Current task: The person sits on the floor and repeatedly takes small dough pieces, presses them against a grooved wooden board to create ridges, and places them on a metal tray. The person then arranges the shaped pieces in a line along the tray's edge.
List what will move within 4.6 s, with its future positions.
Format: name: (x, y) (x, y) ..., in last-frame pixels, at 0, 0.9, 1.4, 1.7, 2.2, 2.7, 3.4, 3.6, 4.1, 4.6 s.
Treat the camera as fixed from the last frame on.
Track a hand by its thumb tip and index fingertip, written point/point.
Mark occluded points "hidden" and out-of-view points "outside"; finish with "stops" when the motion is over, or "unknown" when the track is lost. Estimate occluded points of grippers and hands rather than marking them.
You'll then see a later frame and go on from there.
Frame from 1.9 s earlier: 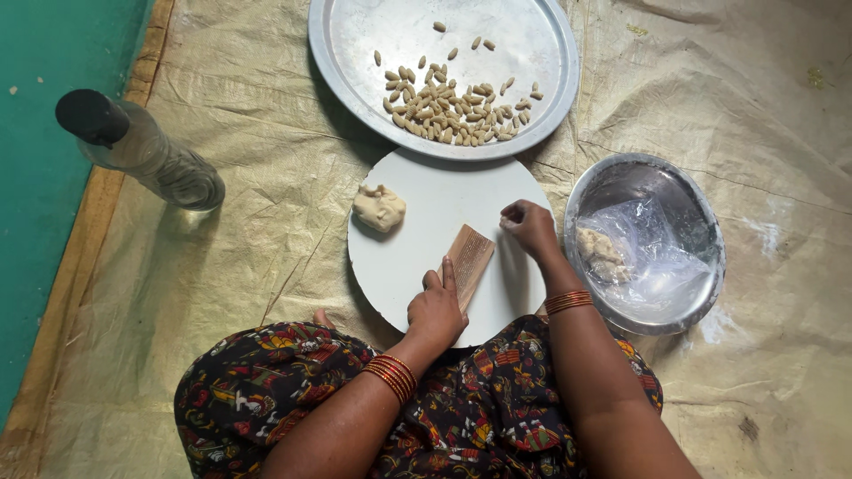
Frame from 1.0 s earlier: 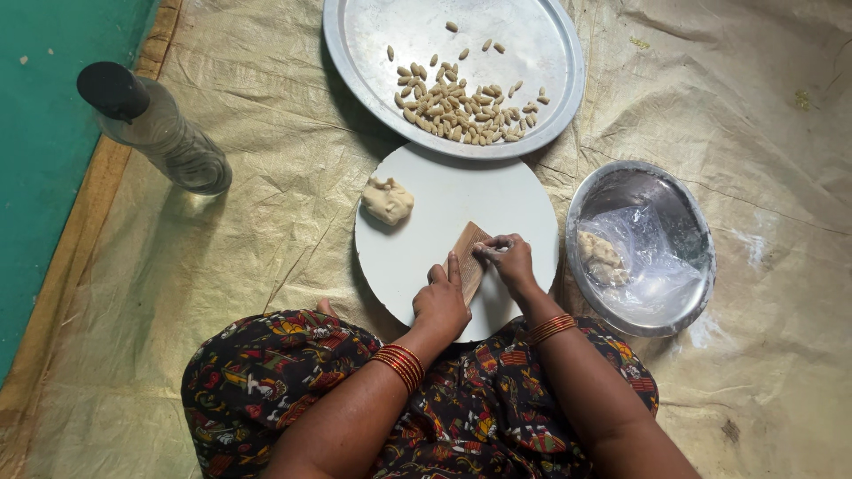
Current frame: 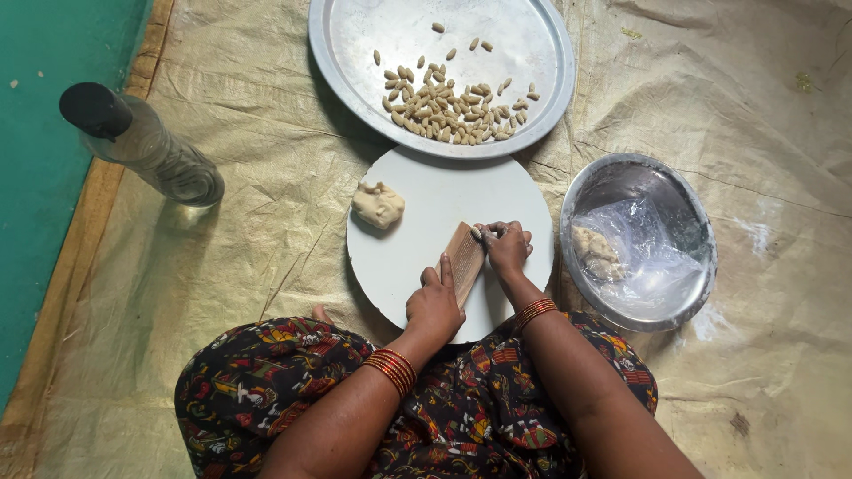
grooved wooden board: (461, 262) (462, 263) (466, 263) (463, 262) (465, 264) (467, 265) (439, 271) (438, 280) (435, 269) (435, 269)
small dough piece: (475, 233) (481, 228) (490, 215) (534, 128) hidden hidden hidden hidden hidden hidden
left hand: (462, 311)/(438, 254) (462, 312)/(440, 254) (465, 312)/(441, 254) (463, 313)/(439, 253) (465, 314)/(442, 249) (471, 312)/(441, 247) (431, 307)/(407, 252) (424, 280)/(396, 237) (391, 223)/(367, 190) (388, 222)/(354, 171)
right hand: (476, 227)/(487, 234) (480, 228)/(484, 229) (490, 216)/(491, 217) (534, 128)/(531, 133) (498, 264)/(503, 256) (484, 249)/(499, 231) (459, 257)/(451, 245) (468, 249)/(460, 239) (516, 209)/(524, 204) (575, 199)/(578, 202)

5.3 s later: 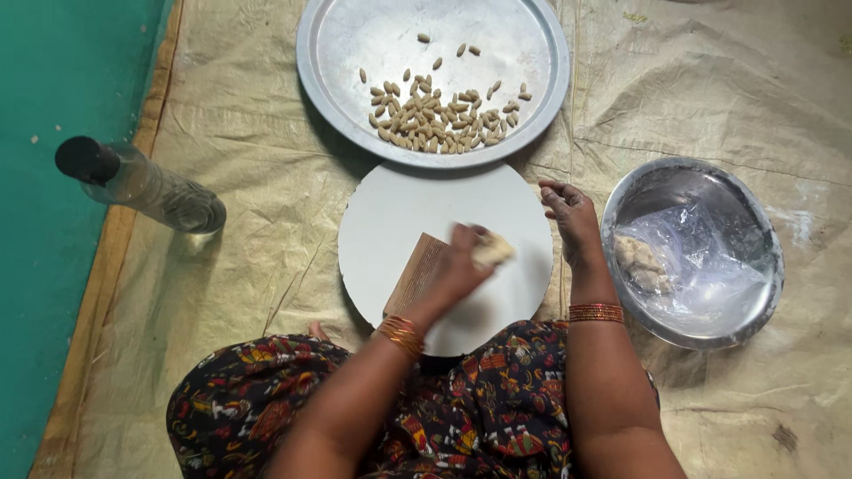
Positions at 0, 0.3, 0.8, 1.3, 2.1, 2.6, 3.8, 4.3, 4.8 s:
large round metal tray: (433, 60) (433, 60) (435, 68) (419, 96) (511, 244) (563, 301) (571, 316) (550, 284) (537, 274)
lump of dough: (493, 249) (519, 275) (519, 275) (519, 275) hidden hidden hidden hidden hidden
left hand: (500, 263)/(485, 228) (503, 228)/(477, 199) (395, 145)/(384, 155) (379, 177)/(385, 180) (388, 349)/(402, 318) (420, 357)/(427, 330) (397, 266)/(396, 270) (352, 229)/(368, 253) (367, 223)/(362, 252)
right hand: (545, 190)/(540, 185) (544, 190)/(538, 185) (528, 200)/(523, 194) (559, 183)/(560, 176) (696, 283)/(694, 275) (720, 372)/(736, 367) (738, 371)/(749, 358) (708, 372)/(738, 374) (609, 371)/(608, 355)

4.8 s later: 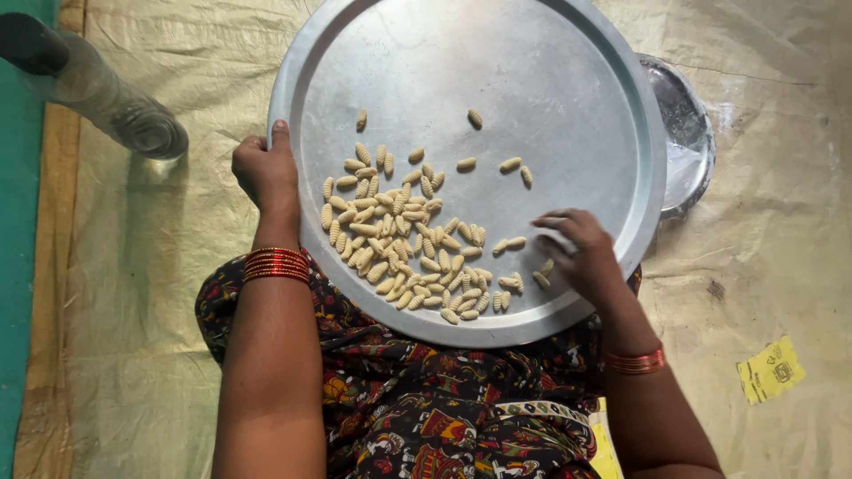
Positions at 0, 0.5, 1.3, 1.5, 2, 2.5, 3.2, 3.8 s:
small ridged dough piece: (516, 242) (514, 235) (504, 216) (484, 210) (425, 185) (317, 156) (281, 118) (279, 120)
left hand: (280, 121)/(281, 155) (270, 124)/(276, 148) (266, 124)/(274, 148) (269, 123)/(275, 150) (276, 118)/(282, 143) (270, 119)/(284, 142) (272, 114)/(288, 135) (276, 112)/(289, 131)
right hand: (538, 240)/(537, 225) (519, 241)/(514, 223) (509, 225)/(507, 211) (491, 218)/(486, 203) (442, 189)/(438, 180) (340, 166)/(335, 155) (306, 121)/(294, 109) (336, 178)/(322, 167)

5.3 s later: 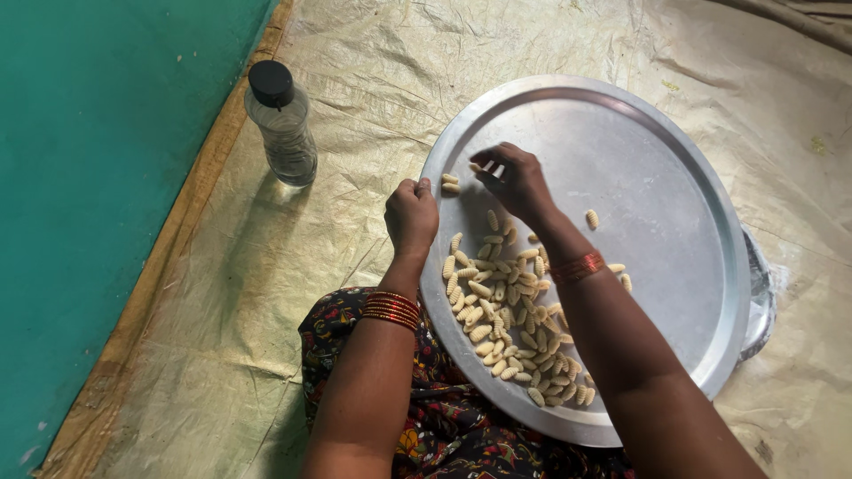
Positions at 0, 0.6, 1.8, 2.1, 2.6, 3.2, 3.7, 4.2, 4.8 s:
small ridged dough piece: (475, 166) (447, 178) stops
small ridged dough piece: hidden (448, 237) (449, 170) stops
small ridged dough piece: hidden hidden hidden hidden (459, 238) (441, 202) stops
small ridged dough piece: hidden hidden hidden hidden hidden hidden (447, 252) (441, 209) (446, 212)
right hand: (476, 173)/(472, 162) (461, 235)/(447, 227) (455, 175)/(450, 164) (459, 222)/(451, 215) (461, 245)/(451, 233) (451, 227)/(443, 215) (454, 264)/(443, 248) (447, 217)/(448, 209) (469, 230)/(459, 221)

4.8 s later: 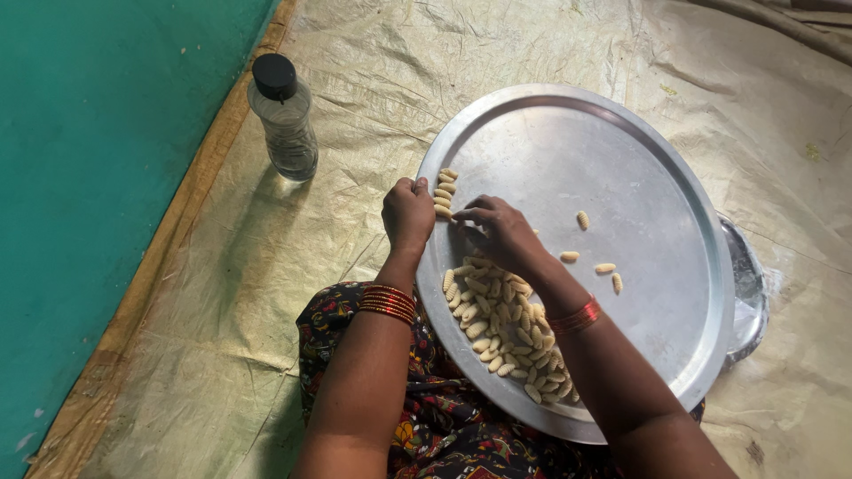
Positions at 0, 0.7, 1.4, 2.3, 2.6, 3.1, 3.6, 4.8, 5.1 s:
small ridged dough piece: hidden (473, 217) (440, 219) stops
small ridged dough piece: hidden hidden (483, 228) (452, 168) stops
small ridged dough piece: hidden hidden hidden hidden (502, 230) (487, 181) (455, 159) stops
small ridged dough piece: hidden hidden hidden hidden hidden hidden hidden (496, 226) (439, 229)
right hand: (466, 230)/(456, 221) (472, 223)/(467, 207) (484, 227)/(477, 219) (467, 167)/(459, 160) (499, 217)/(487, 213) (485, 187)/(482, 179) (471, 164)/(470, 152) (490, 231)/(488, 226) (441, 236)/(441, 227)

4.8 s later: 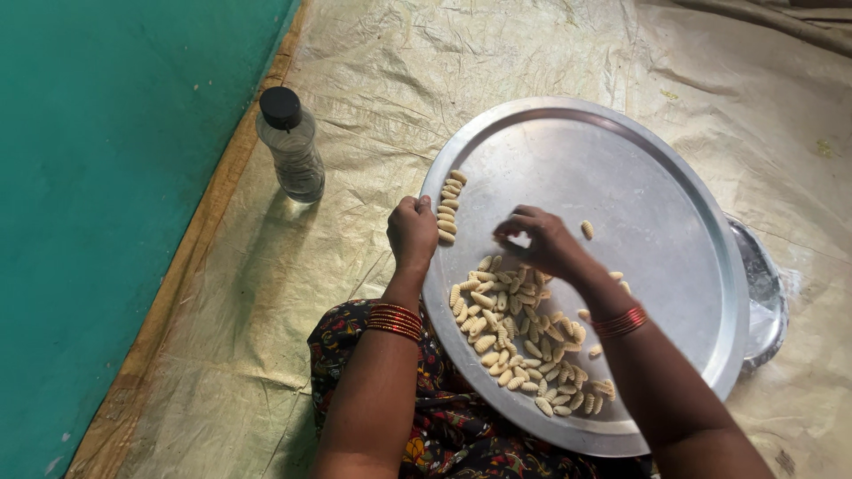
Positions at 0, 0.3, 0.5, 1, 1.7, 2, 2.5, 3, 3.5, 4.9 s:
large round metal tray: (583, 275) (584, 272) (584, 268) (584, 268) (580, 263) (578, 264) (579, 264) (578, 263) stops
small ridged dough piece: (499, 237) (443, 242) stops
small ridged dough piece: hidden hidden hidden (456, 284) (441, 249) stops
small ridged dough piece: hidden hidden hidden hidden hidden (453, 293) (445, 258) (450, 269) (444, 258) (444, 255)
right hand: (494, 241)/(492, 237) (446, 248)/(446, 240) (446, 248)/(445, 240) (465, 291)/(454, 278) (452, 252)/(448, 246) (459, 296)/(448, 289) (449, 261)/(446, 254) (464, 274)/(457, 265) (456, 263)/(455, 257) (457, 268)/(451, 259)

